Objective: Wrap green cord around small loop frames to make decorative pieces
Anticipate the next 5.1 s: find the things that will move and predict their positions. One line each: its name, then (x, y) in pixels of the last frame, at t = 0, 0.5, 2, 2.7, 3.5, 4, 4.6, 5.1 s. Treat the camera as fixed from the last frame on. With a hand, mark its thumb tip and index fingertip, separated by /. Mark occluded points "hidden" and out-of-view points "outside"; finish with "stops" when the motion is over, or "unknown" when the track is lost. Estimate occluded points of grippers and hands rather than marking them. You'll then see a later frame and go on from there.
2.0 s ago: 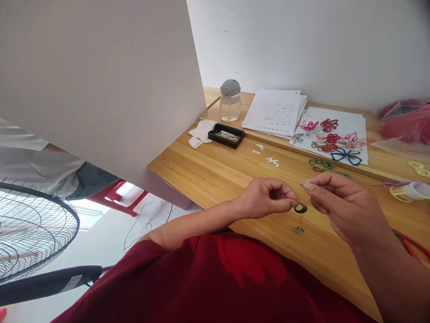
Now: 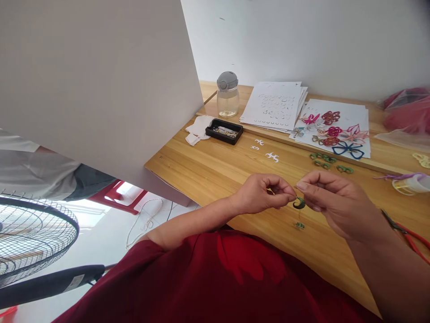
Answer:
green cord-wrapped crescent loop: (300, 204) (295, 190) (298, 191) (292, 186) (302, 194) stops
left hand: (302, 204)/(291, 198) (303, 192)/(285, 187) (304, 190)/(286, 188) (292, 184)/(283, 185) (310, 190)/(293, 191) (312, 192)/(294, 192) (308, 189)/(296, 186) (314, 194)/(293, 189)
right hand: (297, 183)/(301, 191) (285, 189)/(291, 197) (293, 179)/(295, 185) (294, 194)/(293, 196) (301, 182)/(300, 182) stops

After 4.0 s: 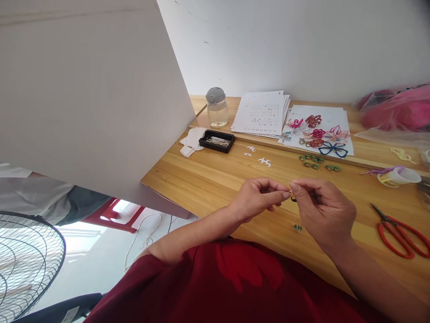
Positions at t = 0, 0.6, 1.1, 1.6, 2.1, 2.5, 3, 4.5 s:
green cord-wrapped crescent loop: (294, 197) (294, 198) (293, 197) (293, 198) (298, 199) (286, 188) (294, 198) (295, 196)
left hand: (300, 195)/(286, 195) (296, 192)/(287, 189) (302, 196)/(285, 193) (302, 190)/(285, 192) (303, 198)/(284, 196) (291, 184)/(276, 186) (297, 197)/(282, 194) (301, 197)/(285, 192)
right hand: (293, 186)/(293, 184) (291, 185)/(291, 184) (291, 184)/(292, 183) (293, 184)/(293, 184) (287, 181)/(293, 181) (277, 201)/(282, 207) (282, 184)/(286, 187) (288, 177)/(292, 181)

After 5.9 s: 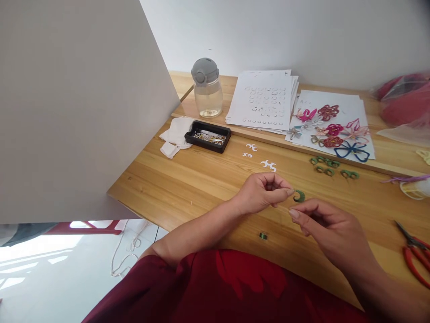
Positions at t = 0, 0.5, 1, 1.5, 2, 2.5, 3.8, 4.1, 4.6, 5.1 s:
left hand: (307, 196)/(287, 191) (310, 202)/(289, 196) (306, 193)/(288, 192) (304, 191)/(284, 189) (306, 196)/(285, 191) (306, 198)/(286, 194) (306, 191)/(284, 188) (305, 193)/(284, 189) (307, 195)/(287, 194) (301, 188)/(282, 186)
right hand: (289, 209)/(295, 217) (312, 189)/(311, 190) (289, 195)/(295, 203) (304, 201)/(303, 200) (308, 194)/(303, 192) (300, 182)/(298, 184) (300, 199)/(299, 199) (302, 194)/(299, 192) (299, 183)/(297, 186) (283, 201)/(287, 211)

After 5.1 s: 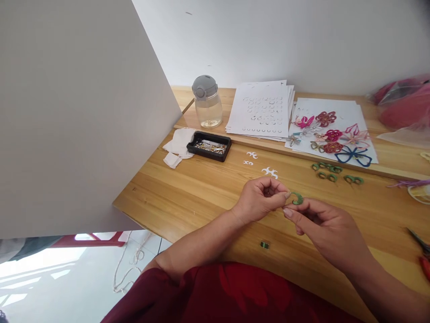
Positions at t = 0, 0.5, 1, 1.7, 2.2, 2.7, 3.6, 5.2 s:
green cord-wrapped crescent loop: (298, 198) (301, 209) (297, 199) (301, 202) (302, 211) (294, 194) (292, 191) (276, 174)
small spool of green cord: (265, 245) (265, 245) (265, 245) (265, 245) (265, 245) (265, 245) (265, 245) (361, 217)
left hand: (303, 197)/(284, 194) (309, 210)/(288, 202) (303, 199)/(285, 196) (305, 201)/(287, 198) (305, 212)/(290, 204) (299, 195)/(282, 192) (293, 187)/(282, 188) (276, 172)/(266, 175)
right hand: (285, 209)/(291, 220) (303, 200)/(299, 200) (283, 208)/(288, 217) (289, 198)/(291, 206) (298, 198)/(299, 204) (288, 210)/(294, 222) (286, 203)/(291, 212) (355, 217)/(360, 215)

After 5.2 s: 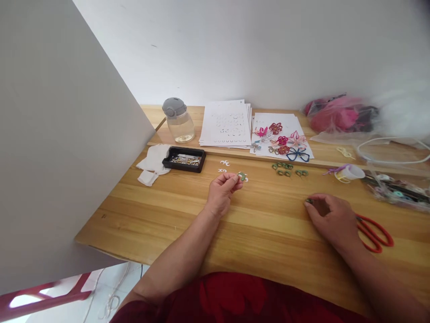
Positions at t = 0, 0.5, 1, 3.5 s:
green cord-wrapped crescent loop: (243, 177) (247, 182) (251, 185) hidden
left hand: (241, 175)/(236, 179) (244, 178)/(243, 182) (249, 183)/(247, 185) (146, 178)/(138, 179)

